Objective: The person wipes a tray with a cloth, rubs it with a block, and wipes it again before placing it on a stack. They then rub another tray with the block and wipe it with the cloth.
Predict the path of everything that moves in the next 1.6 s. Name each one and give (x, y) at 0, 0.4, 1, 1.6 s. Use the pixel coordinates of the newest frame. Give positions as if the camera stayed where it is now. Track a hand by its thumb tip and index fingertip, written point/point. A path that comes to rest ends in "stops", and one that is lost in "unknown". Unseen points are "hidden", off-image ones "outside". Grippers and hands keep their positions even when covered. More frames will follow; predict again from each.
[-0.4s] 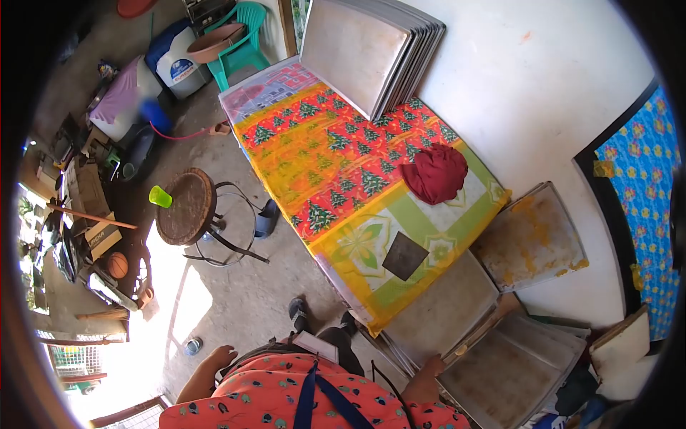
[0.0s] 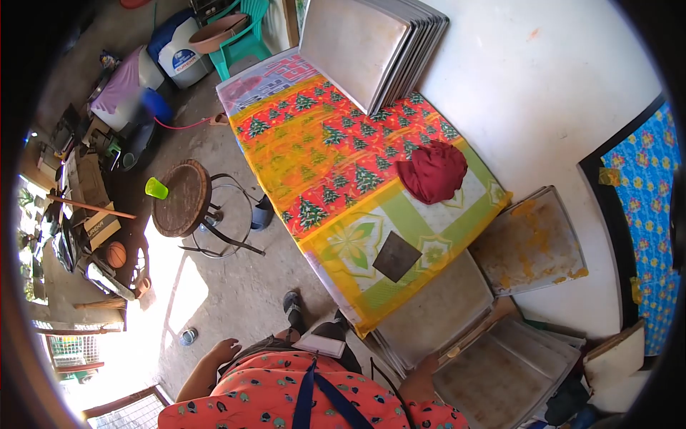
rectangular metal baking tray: (434, 311) (435, 309) (464, 325) (534, 268)
left hand: (240, 347)/(237, 342) (252, 345)/(247, 341) (241, 312)/(242, 308) (211, 320)/(214, 319)
right hand: (437, 350)/(432, 357) (447, 345)/(441, 348) (492, 367)/(486, 372) (599, 370)/(586, 372)

